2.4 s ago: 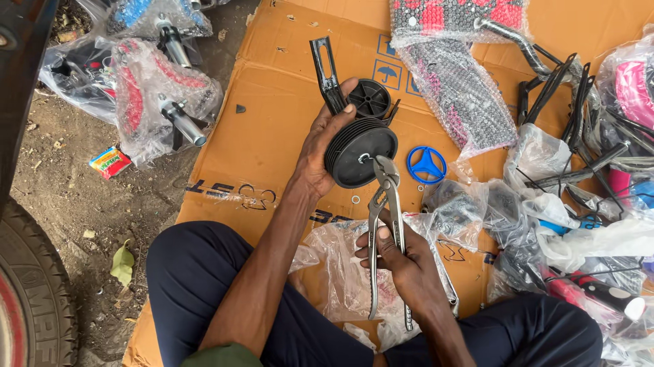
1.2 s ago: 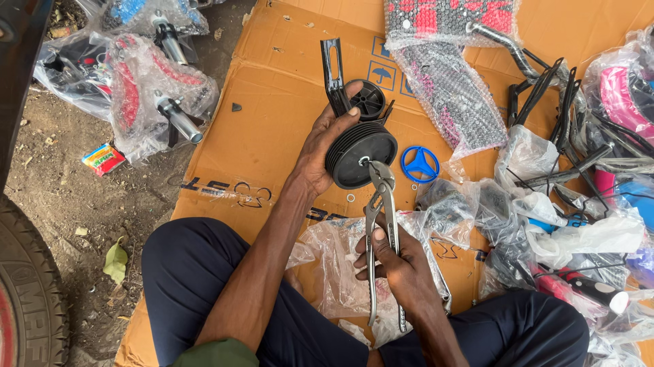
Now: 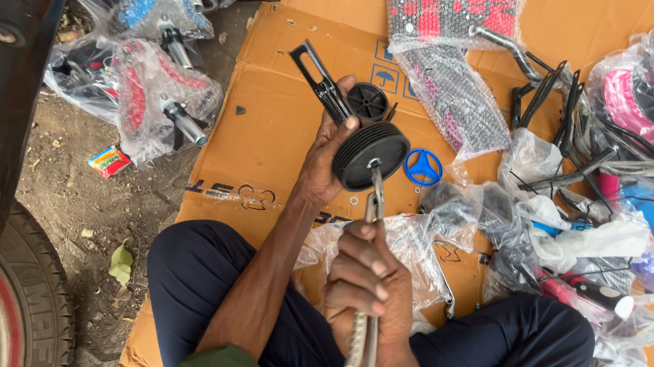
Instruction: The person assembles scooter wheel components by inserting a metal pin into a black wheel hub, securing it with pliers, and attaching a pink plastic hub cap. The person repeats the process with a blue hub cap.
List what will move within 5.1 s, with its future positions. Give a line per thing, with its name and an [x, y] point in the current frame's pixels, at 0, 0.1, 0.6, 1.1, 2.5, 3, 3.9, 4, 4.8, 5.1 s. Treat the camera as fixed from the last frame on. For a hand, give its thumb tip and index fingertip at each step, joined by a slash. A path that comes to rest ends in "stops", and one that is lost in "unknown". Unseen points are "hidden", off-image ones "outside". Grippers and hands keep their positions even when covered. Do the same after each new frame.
black wheel with metal bracket: [369, 156] [373, 145] [362, 145] [369, 168] [380, 163] [378, 166] [371, 163] [370, 164] [372, 184] [375, 183]
silver groove-joint pliers: [373, 234] [380, 224] [367, 238] [390, 233] [396, 229] [386, 220] [391, 231] [393, 232] [384, 238] [383, 238]
left hand: [353, 117]/[351, 76] [349, 118]/[349, 78] [341, 114]/[356, 116] [363, 121]/[369, 123] [370, 118]/[375, 123] [374, 121]/[379, 127] [360, 129]/[371, 134] [362, 129]/[372, 133] [383, 151]/[385, 159] [386, 152]/[389, 157]
right hand: [381, 222]/[370, 233] [384, 215]/[379, 224] [353, 256]/[343, 247] [389, 242]/[372, 236] [408, 243]/[370, 228] [405, 227]/[366, 217] [386, 246]/[371, 233] [391, 245]/[378, 233] [382, 249]/[367, 248] [372, 245]/[359, 246]

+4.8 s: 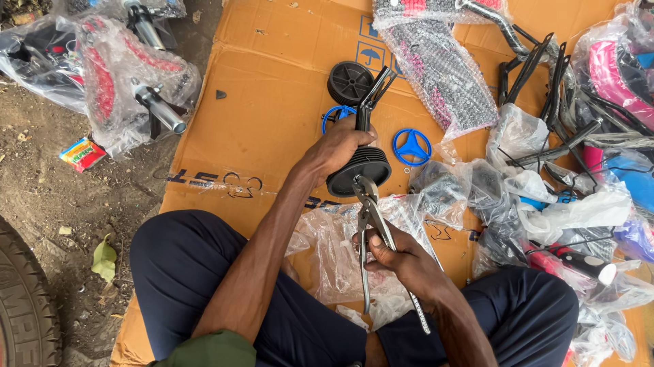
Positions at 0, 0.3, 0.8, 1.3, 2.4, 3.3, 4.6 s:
black wheel with metal bracket: [360, 169] [363, 169] [342, 118] [359, 131] [367, 132] [386, 124] [382, 132]
silver groove-joint pliers: [375, 226] [374, 226] [375, 212] [383, 212] stops
blue three-spoke hub cap: [412, 147] [412, 147] [412, 147] [424, 137] [371, 138] [386, 132] [383, 140]
left hand: [370, 134]/[372, 143] [374, 136]/[376, 141] [320, 83]/[335, 84] [346, 89]/[362, 99] [373, 128]/[369, 109] [383, 128]/[364, 89] [395, 145]/[378, 113]
right hand: [373, 236]/[358, 234] [363, 232]/[349, 234] [372, 211]/[383, 199] [437, 136]/[440, 127] [380, 149]/[393, 130] [399, 145]/[404, 124] [394, 144]/[401, 122]

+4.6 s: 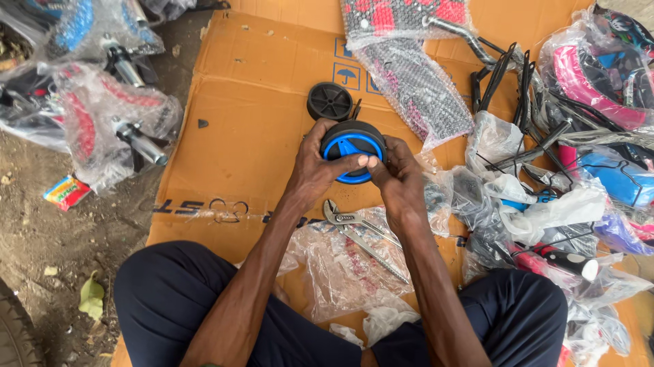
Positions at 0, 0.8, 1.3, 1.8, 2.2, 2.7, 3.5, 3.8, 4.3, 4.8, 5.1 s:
black wheel with metal bracket: [354, 148] [351, 151] [350, 148] [352, 148] [356, 152] [360, 162] [346, 148] [349, 149] [355, 156] stops
blue three-spoke hub cap: [353, 157] [349, 161] [350, 157] [351, 157] [355, 162] [355, 173] [343, 158] [347, 158] [354, 168] stops
left hand: [366, 160]/[348, 130] [367, 159]/[342, 133] [360, 163]/[345, 127] [369, 164]/[339, 128] [367, 181]/[351, 132] [366, 192]/[354, 146] [363, 163]/[343, 129] [362, 163]/[346, 124] [368, 177]/[356, 152] [363, 172]/[354, 137] [367, 173]/[353, 131]
right hand: [366, 158]/[371, 137] [365, 157]/[370, 139] [365, 163]/[367, 149] [365, 159]/[368, 149] [366, 166]/[384, 139] [363, 167]/[372, 143] [365, 154]/[368, 137] [364, 170]/[363, 163] [361, 165]/[365, 138] [361, 162]/[368, 135] [365, 161]/[371, 134]

